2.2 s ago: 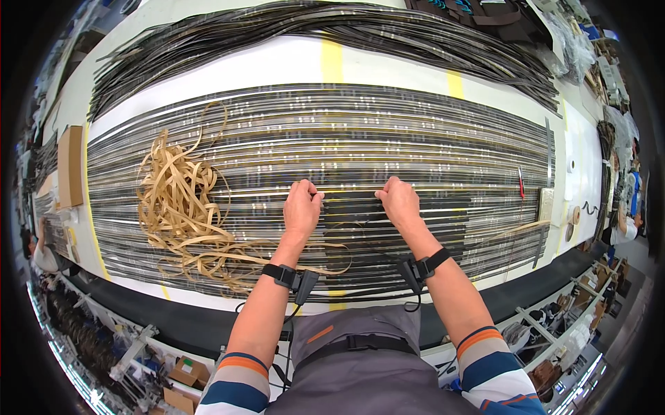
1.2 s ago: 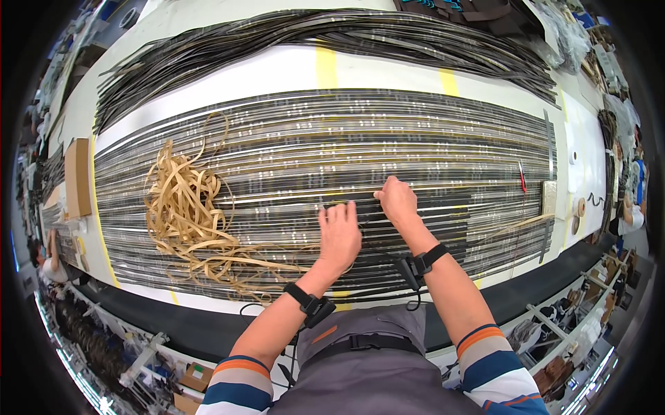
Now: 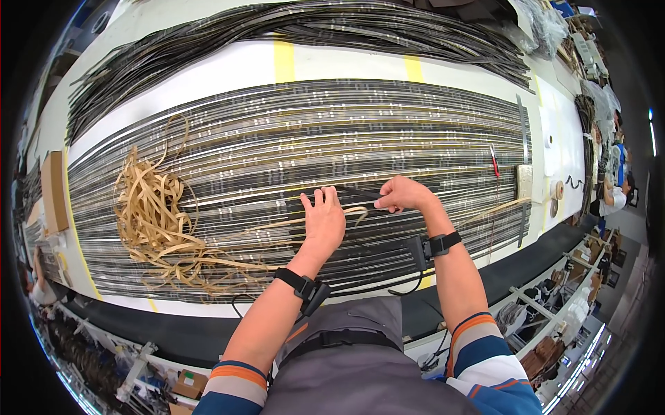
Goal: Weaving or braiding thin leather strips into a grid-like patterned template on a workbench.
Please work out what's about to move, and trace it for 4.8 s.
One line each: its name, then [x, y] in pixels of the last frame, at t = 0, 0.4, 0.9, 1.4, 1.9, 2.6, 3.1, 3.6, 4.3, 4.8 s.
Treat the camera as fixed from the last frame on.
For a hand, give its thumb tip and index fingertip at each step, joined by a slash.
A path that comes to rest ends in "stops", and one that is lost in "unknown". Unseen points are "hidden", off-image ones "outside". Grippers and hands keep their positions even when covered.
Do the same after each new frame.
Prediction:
thin black leather strip: [355, 191] [358, 192] [362, 193] [369, 190] [370, 183] [369, 184] [367, 182] [392, 182] [419, 178] [422, 177]
long tan backing paper strip: [348, 211] [364, 213] [373, 223] [377, 220] [390, 213] [390, 212] [392, 212] [422, 210] [468, 199] [478, 201]
left hand: [332, 215]/[330, 187] [332, 215]/[327, 191] [331, 215]/[327, 188] [328, 217]/[328, 187] [329, 218]/[326, 188] [329, 218]/[327, 189] [336, 215]/[338, 189] [380, 209]/[388, 180] [382, 205]/[385, 181] [379, 208]/[382, 182]
right hand: [375, 203]/[382, 204] [380, 203]/[384, 201] [390, 211]/[391, 212] [410, 194]/[413, 201] [403, 182]/[411, 183] [402, 181]/[410, 183] [401, 178]/[414, 179] [403, 189]/[417, 186] [454, 179]/[457, 183] [459, 175]/[463, 178]

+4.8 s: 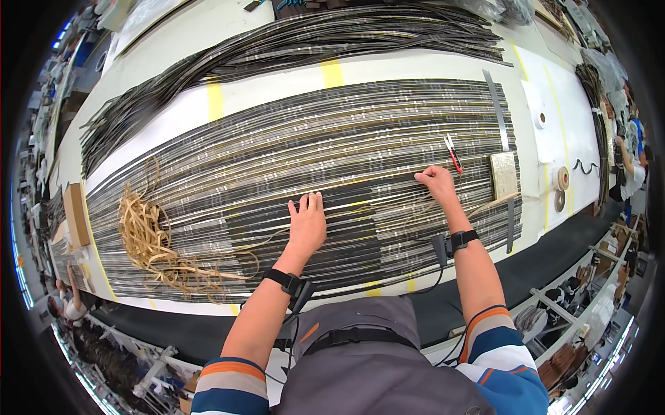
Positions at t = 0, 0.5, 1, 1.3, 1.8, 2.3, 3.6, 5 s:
red-handled thread snips: [453, 155] [453, 155] [453, 155] [453, 155] [453, 155] [453, 155] [396, 213] [375, 195]
thin black leather strip: [366, 184] [366, 184] [365, 184] [365, 183] [376, 181] [386, 179] [391, 173] [390, 173]
long tan backing paper strip: [390, 209] [390, 209] [389, 208] [388, 207] [386, 208] [390, 210] [406, 193] [404, 186]
left hand: [318, 219]/[317, 194] [317, 219]/[316, 193] [314, 219]/[315, 194] [311, 217]/[313, 194] [355, 211]/[360, 188] [362, 208]/[367, 182] [387, 172]/[388, 170] [387, 179]/[380, 175]
right hand: [416, 176]/[423, 179] [415, 174]/[422, 178] [413, 174]/[421, 179] [413, 174]/[421, 180] [412, 175]/[421, 180] [413, 176]/[423, 181] [391, 215]/[397, 222] [366, 200]/[374, 200]

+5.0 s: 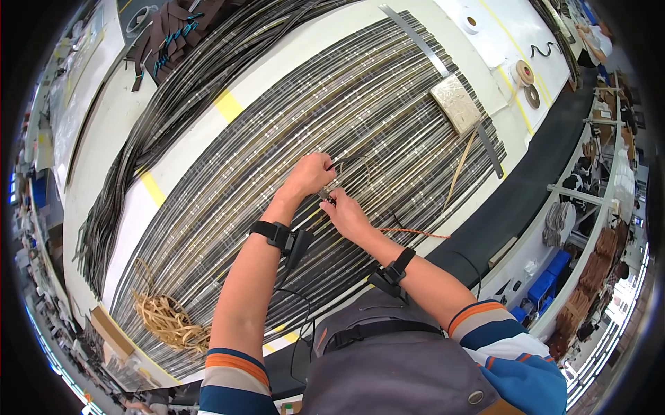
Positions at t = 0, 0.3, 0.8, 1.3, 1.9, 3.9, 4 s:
red-handled thread snips: [327, 197] [327, 197] [327, 197] [380, 171] [393, 145] [401, 178] [401, 178]
thin black leather strip: [332, 166] [333, 166] [347, 162] [330, 179] hidden hidden hidden
long tan backing paper strip: [353, 171] [354, 171] [339, 174] [340, 176] [325, 239] [259, 343] [272, 338]
left hand: [333, 174]/[325, 173] [334, 176]/[324, 175] [335, 168]/[324, 173] [310, 183]/[316, 194] [328, 293]/[327, 300] [253, 357]/[260, 351] [254, 356]/[261, 351]
right hand: [323, 204]/[334, 197] [323, 202]/[333, 195] [323, 201]/[333, 199] [384, 179]/[385, 175] [391, 150]/[398, 134] [257, 371]/[258, 356] [256, 366]/[260, 353]

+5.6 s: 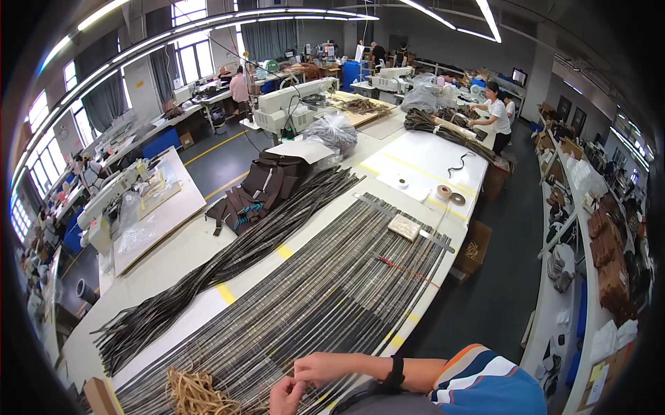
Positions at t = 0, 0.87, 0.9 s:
long tan backing paper strip: [296, 382] [310, 372] [308, 377]
left hand: [302, 382]/[306, 383] [324, 372]/[324, 376] [323, 373]/[323, 375]
right hand: [298, 376]/[306, 381] [336, 358]/[340, 359] [335, 358]/[339, 359]

